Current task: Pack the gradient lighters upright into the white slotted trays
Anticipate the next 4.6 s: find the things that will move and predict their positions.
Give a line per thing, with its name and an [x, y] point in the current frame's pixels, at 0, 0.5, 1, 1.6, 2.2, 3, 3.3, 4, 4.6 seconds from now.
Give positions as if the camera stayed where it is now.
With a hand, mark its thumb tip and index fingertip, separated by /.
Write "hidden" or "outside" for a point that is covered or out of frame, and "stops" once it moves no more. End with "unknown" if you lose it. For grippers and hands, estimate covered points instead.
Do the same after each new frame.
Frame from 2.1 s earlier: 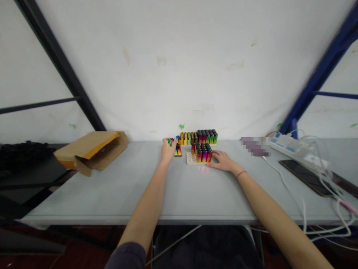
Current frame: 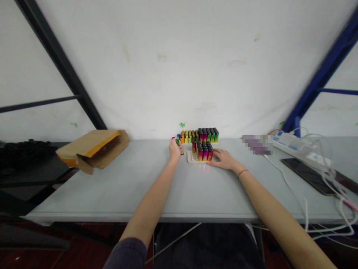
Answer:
green-yellow gradient lighter: [177, 142] [186, 142] [193, 147] [194, 150] stops
red-yellow gradient lighter: [182, 151] [182, 151] [182, 151] [182, 151] [181, 149] [182, 148] [182, 147] [179, 145] [178, 144]
left hand: [174, 137]/[178, 144] [189, 136]/[189, 138] [194, 145]/[195, 145] [180, 141]/[182, 143] [182, 148]/[178, 147] [180, 142]/[183, 144] [179, 137]/[182, 141] [174, 135]/[179, 144] [174, 138]/[178, 144]

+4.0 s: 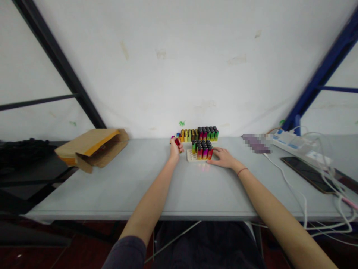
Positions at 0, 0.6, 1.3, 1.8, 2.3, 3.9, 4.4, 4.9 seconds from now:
red-yellow gradient lighter: [178, 143] [177, 143] [183, 144] [194, 145] [194, 150] stops
left hand: [174, 134]/[179, 142] [173, 137]/[177, 142] [178, 135]/[183, 143] [196, 140]/[195, 140] [195, 148]/[195, 145] [181, 143]/[178, 139] unknown

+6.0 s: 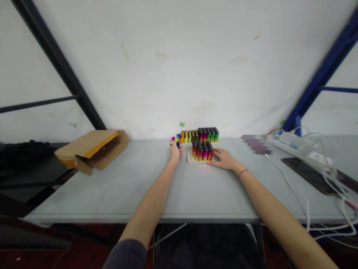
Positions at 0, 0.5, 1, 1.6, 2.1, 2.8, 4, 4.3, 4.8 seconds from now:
blue-yellow gradient lighter: [178, 146] [177, 146] [187, 142] [194, 153] stops
magenta-yellow gradient lighter: [172, 140] [172, 140] [172, 140] [172, 140] [172, 140] hidden [183, 147] [179, 146] [180, 146]
left hand: [174, 139]/[179, 146] [173, 139]/[178, 146] [190, 140]/[188, 141] [195, 153]/[194, 148] [169, 146]/[171, 140] [168, 149]/[168, 148] [181, 135]/[186, 146] [174, 135]/[181, 145] [176, 138]/[180, 147]

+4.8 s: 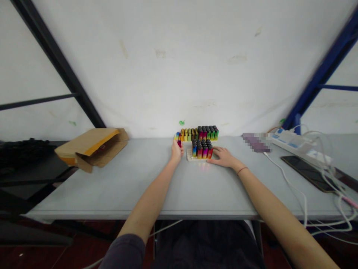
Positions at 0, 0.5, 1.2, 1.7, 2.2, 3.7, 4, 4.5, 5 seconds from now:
magenta-yellow gradient lighter: [180, 144] [180, 145] [187, 140] [194, 151] stops
blue-yellow gradient lighter: [177, 135] [177, 135] [177, 135] [177, 135] [177, 135] [175, 141] stops
left hand: [176, 137]/[180, 145] [176, 137]/[180, 146] [190, 140]/[188, 140] [195, 152]/[196, 149] [195, 152]/[195, 147] [176, 145]/[175, 142] [180, 146]/[180, 139] [181, 144]/[177, 141] [171, 137]/[170, 134]

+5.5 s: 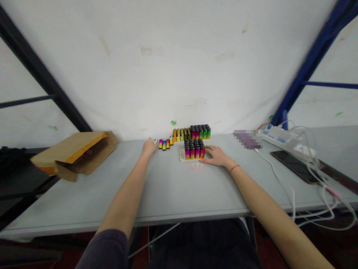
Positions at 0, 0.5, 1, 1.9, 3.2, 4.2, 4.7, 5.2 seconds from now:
silver-yellow gradient lighter: [155, 142] [169, 146] [166, 147] hidden [181, 145] [182, 147] stops
left hand: [157, 145]/[155, 142] [173, 141]/[171, 139] [168, 136]/[169, 146] unknown

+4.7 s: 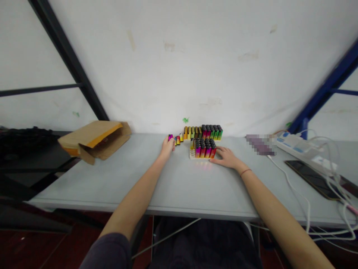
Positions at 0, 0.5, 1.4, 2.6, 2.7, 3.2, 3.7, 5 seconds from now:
magenta-yellow gradient lighter: [170, 139] [174, 142] [174, 143] [191, 146] stops
left hand: [175, 139]/[174, 138] [172, 134]/[175, 144] [171, 138]/[175, 144] [191, 145]/[193, 141] [191, 144]/[193, 140] [177, 143]/[178, 141] [169, 139]/[172, 139] [176, 136]/[181, 145]

